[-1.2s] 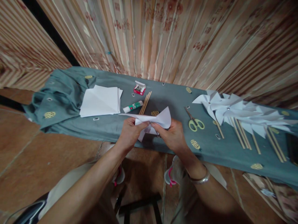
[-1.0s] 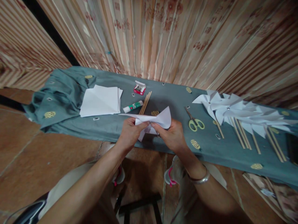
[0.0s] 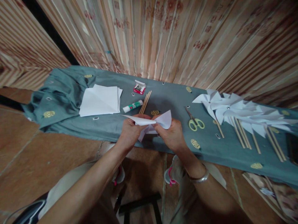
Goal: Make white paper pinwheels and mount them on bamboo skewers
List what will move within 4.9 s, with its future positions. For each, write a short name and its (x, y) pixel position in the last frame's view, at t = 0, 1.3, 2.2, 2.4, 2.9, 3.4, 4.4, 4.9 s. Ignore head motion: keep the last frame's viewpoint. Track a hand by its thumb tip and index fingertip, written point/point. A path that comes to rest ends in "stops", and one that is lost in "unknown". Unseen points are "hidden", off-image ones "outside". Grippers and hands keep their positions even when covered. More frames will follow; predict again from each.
white paper pinwheel: (151, 123) (151, 123) (180, 115) (182, 116) (192, 114) (203, 114) (182, 128) (178, 145)
bamboo skewer: (147, 103) (147, 103) (147, 103) (148, 102) (159, 108) (168, 113) (182, 113) hidden
left hand: (153, 124)/(150, 120) (156, 125)/(153, 121) (142, 116)/(144, 114) (143, 117)/(145, 113) (155, 121)/(157, 123) (165, 127)/(166, 130) (177, 123)/(175, 120) unknown
right hand: (153, 123)/(152, 125) (154, 124)/(153, 124) (181, 118)/(184, 114) (184, 118)/(187, 114) (193, 115)/(199, 110) (204, 115)/(210, 108) (186, 129)/(188, 126) (189, 143)/(180, 134)

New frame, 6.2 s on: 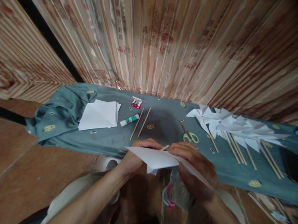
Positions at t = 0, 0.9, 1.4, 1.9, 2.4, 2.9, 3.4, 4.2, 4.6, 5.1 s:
white paper pinwheel: (161, 161) (163, 145) (162, 144) (162, 143) (161, 142) (161, 142) (161, 140) (162, 161) stops
bamboo skewer: (164, 149) hidden hidden hidden hidden hidden (139, 169) (162, 147) stops
left hand: (161, 154)/(163, 153) (162, 151)/(159, 146) (161, 148)/(158, 144) (161, 147)/(159, 144) (162, 148)/(160, 145) (163, 149)/(161, 147) (162, 146)/(160, 144) (160, 151)/(163, 147) (161, 154)/(163, 151) (161, 153)/(164, 151)
right hand: (173, 159)/(169, 153) (166, 145)/(165, 143) (164, 144)/(162, 143) (163, 144)/(160, 143) (162, 143)/(161, 143) (162, 143)/(161, 143) (162, 142)/(161, 139) (173, 160)/(165, 151) stops

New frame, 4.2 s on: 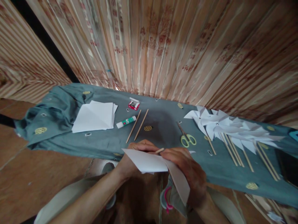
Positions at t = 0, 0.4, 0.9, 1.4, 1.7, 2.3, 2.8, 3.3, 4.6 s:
white paper pinwheel: (158, 166) (158, 165) (158, 164) (155, 163) (156, 161) (162, 152) (160, 145) (159, 143) (156, 143)
right hand: (170, 165)/(162, 156) (171, 164)/(164, 156) (170, 163)/(162, 155) (167, 163)/(162, 155) (166, 163)/(162, 155) (164, 151)/(163, 149) (161, 147)/(158, 144) (159, 144)/(158, 142) (157, 145)/(156, 143)

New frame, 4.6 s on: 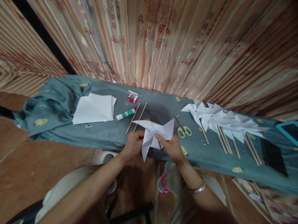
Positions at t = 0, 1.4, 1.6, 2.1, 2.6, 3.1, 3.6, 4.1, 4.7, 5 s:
white paper pinwheel: (154, 133) (154, 133) (153, 133) (156, 129) (157, 129) (157, 129) stops
left hand: (154, 139)/(152, 143) (154, 139)/(151, 143) (153, 139)/(151, 142) (158, 139)/(156, 139) (157, 141)/(155, 147) (155, 141)/(155, 147) (154, 141)/(152, 146) (156, 142)/(154, 147) (153, 142)/(153, 149) (150, 142)/(152, 148)
right hand: (155, 135)/(154, 134) (153, 136)/(152, 132) (152, 135)/(152, 133) (157, 132)/(156, 130) (158, 132)/(158, 129) (157, 133)/(157, 129) (157, 132)/(156, 129) (157, 132)/(157, 130) (157, 131)/(157, 128) (157, 129)/(157, 127)

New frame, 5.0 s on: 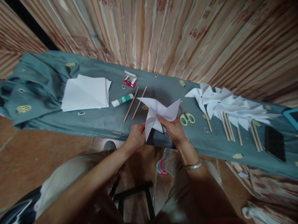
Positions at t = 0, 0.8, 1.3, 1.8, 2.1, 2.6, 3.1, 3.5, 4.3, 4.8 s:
white paper pinwheel: (157, 114) (156, 115) (156, 111) (140, 93) (137, 88) (148, 82) (148, 80) (157, 93) (158, 91) (162, 95)
bamboo skewer: hidden hidden hidden (136, 129) (136, 127) (142, 119) (139, 117) (141, 128) (143, 120) (147, 119)
left hand: (149, 130)/(152, 137) (147, 133)/(149, 139) (149, 129)/(150, 133) (144, 111)/(143, 114) (141, 106)/(143, 109) (145, 114)/(144, 110) (143, 113)/(141, 111) (147, 123)/(145, 122) (147, 120)/(145, 118) (150, 122)/(148, 120)
right hand: (157, 116)/(157, 114) (157, 118)/(157, 114) (157, 114)/(156, 111) (158, 114)/(157, 117) (137, 131)/(135, 131) (141, 123)/(140, 126) (161, 111)/(157, 112) (178, 110)/(177, 91) (187, 108)/(186, 94) (177, 114)/(169, 101)

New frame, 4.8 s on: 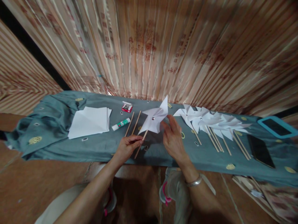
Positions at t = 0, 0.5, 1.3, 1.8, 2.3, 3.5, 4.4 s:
white paper pinwheel: (153, 118) (150, 117) (153, 119) (152, 118) (152, 117) (150, 105) (186, 114)
bamboo skewer: (143, 139) (141, 139) (141, 145) (142, 144) (141, 145) (149, 130) (188, 131)
left hand: (145, 142)/(144, 140) (144, 141)/(143, 140) (145, 143)/(145, 141) (146, 142)/(145, 141) (146, 142)/(146, 142) (151, 133)/(150, 130) (150, 139)/(148, 133)
right hand: (167, 132)/(159, 123) (171, 130)/(166, 121) (159, 140)/(148, 135) (170, 133)/(170, 118) (158, 147)/(148, 144) (146, 146)/(145, 150) (186, 138)/(187, 144)

